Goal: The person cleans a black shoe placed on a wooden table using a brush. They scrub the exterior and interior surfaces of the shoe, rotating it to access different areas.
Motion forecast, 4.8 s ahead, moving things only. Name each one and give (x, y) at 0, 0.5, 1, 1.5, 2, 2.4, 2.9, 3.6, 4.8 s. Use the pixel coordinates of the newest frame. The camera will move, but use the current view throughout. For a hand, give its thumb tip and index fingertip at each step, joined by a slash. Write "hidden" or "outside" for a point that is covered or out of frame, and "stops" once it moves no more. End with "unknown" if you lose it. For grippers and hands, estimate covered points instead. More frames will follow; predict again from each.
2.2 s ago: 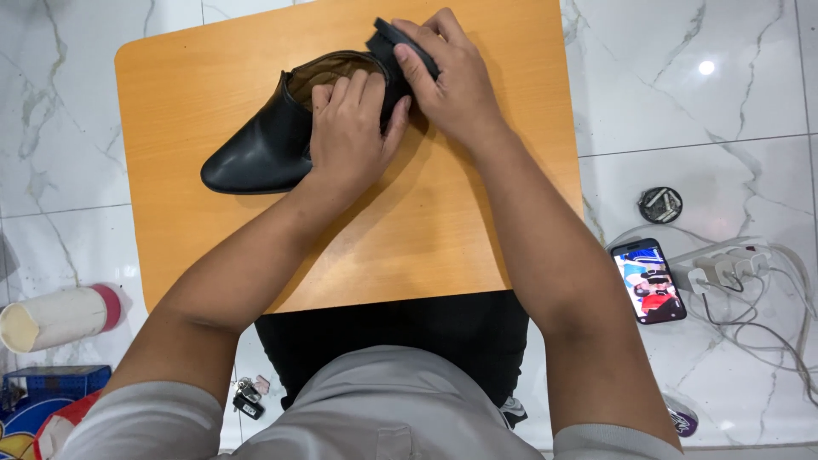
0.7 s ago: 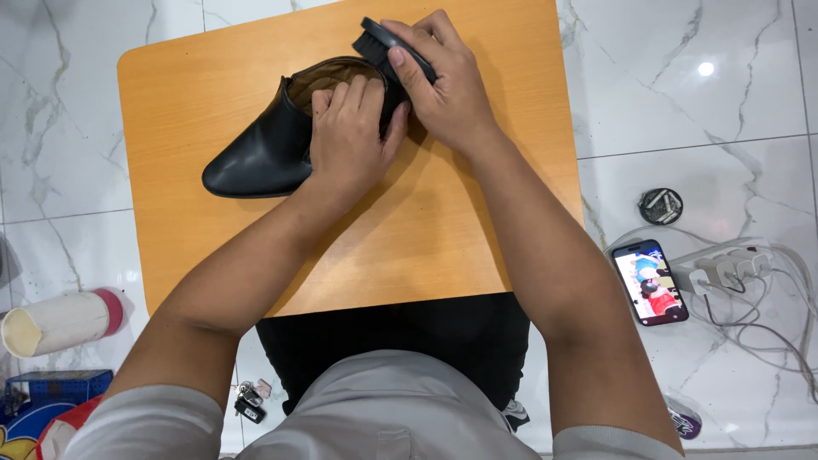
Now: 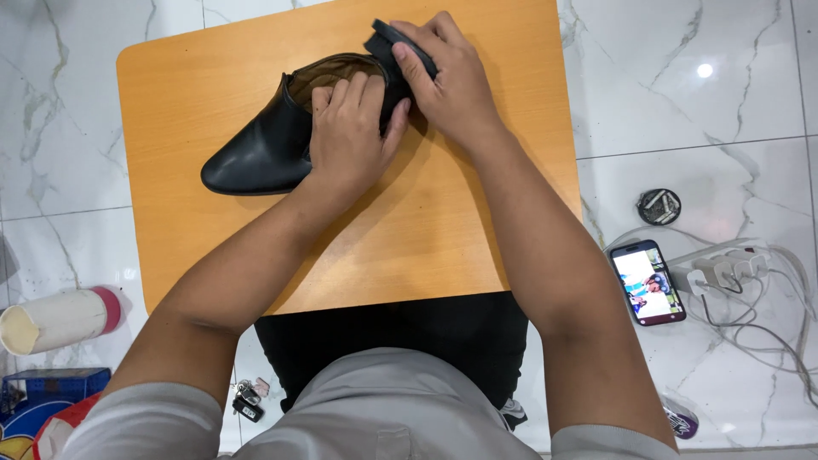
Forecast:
right hand: (397, 47)/(394, 26) (392, 55)/(382, 26) (386, 56)/(378, 22) (396, 44)/(389, 22) (398, 47)/(393, 21) (389, 46)/(382, 14) (394, 43)/(387, 15) (384, 55)/(377, 17) (393, 46)/(390, 20)

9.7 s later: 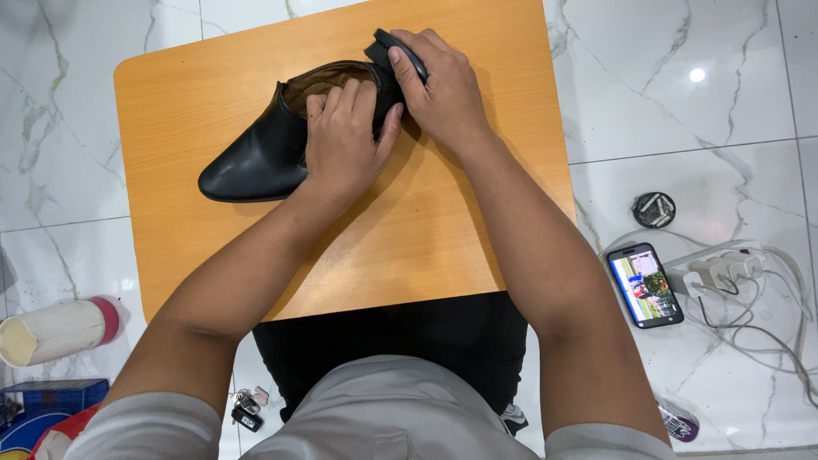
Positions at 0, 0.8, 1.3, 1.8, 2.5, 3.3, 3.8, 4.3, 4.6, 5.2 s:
black leather shoe: (299, 133) (300, 134) (299, 133) (298, 135) (296, 131) (298, 132) (298, 125) (298, 113) (297, 116) (288, 107)
black shoe brush: (397, 56) (397, 58) (398, 57) (396, 58) (392, 61) (380, 69) (379, 61) (381, 50) (377, 55) (367, 55)
left hand: (395, 105)/(374, 92) (395, 106)/(373, 93) (394, 105)/(372, 92) (394, 107)/(372, 93) (394, 103)/(370, 89) (350, 159)/(311, 79) (334, 152)/(290, 143) (340, 138)/(286, 140) (340, 144)/(302, 128) (336, 127)/(315, 116)
right hand: (394, 50)/(392, 35) (393, 52)/(391, 39) (394, 51)/(392, 38) (394, 51)/(390, 38) (392, 60)/(390, 37) (382, 74)/(379, 43) (381, 67)/(377, 30) (383, 58)/(378, 16) (378, 67)/(375, 27) (377, 91)/(386, 55)

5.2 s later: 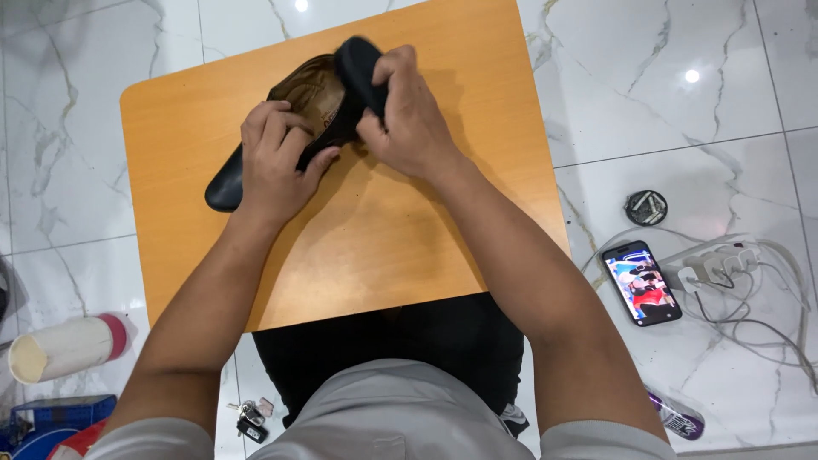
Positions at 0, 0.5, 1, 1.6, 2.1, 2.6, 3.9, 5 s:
black leather shoe: (289, 129) (289, 128) (287, 123) (294, 124) (294, 119) (268, 108) (177, 77) (278, 128)
black shoe brush: (363, 77) (348, 100) (346, 91) (373, 71) (373, 68) (340, 89) outside (316, 93)
left hand: (336, 146)/(315, 137) (318, 127)/(314, 136) (317, 127)/(313, 133) (322, 132)/(318, 134) (325, 125)/(319, 127) (320, 132)/(304, 107) (237, 90)/(220, 87) (299, 174)/(238, 104)
right hand: (374, 110)/(381, 76) (356, 127)/(364, 104) (361, 123)/(360, 98) (386, 101)/(391, 82) (389, 96)/(392, 74) (352, 124)/(354, 93) (294, 2)/outside (333, 148)/(331, 130)

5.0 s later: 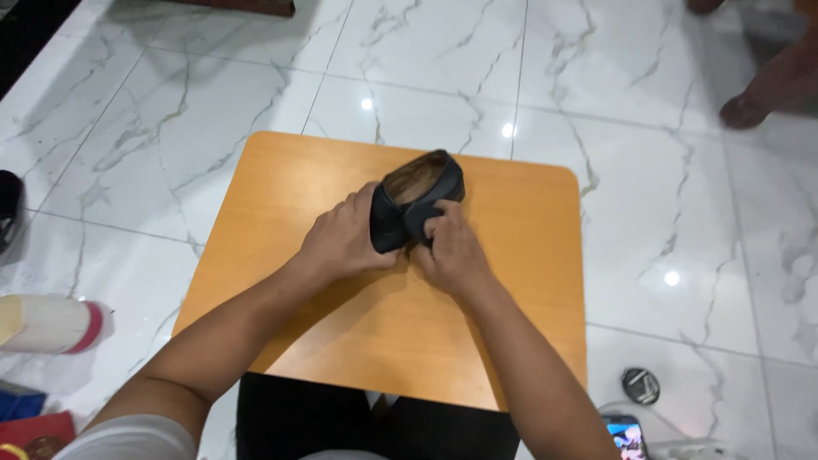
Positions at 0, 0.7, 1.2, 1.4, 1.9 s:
black leather shoe: (396, 213) (408, 231) stops
black shoe brush: (432, 204) (448, 220) (453, 216) (458, 214) (449, 217)
left hand: (394, 249)/(377, 188) (398, 273)/(381, 215) (404, 273)/(385, 215) stops
right hand: (421, 243)/(432, 231) (448, 250)/(447, 227) (452, 248)/(458, 237) (460, 240)/(467, 228) (440, 251)/(450, 241)

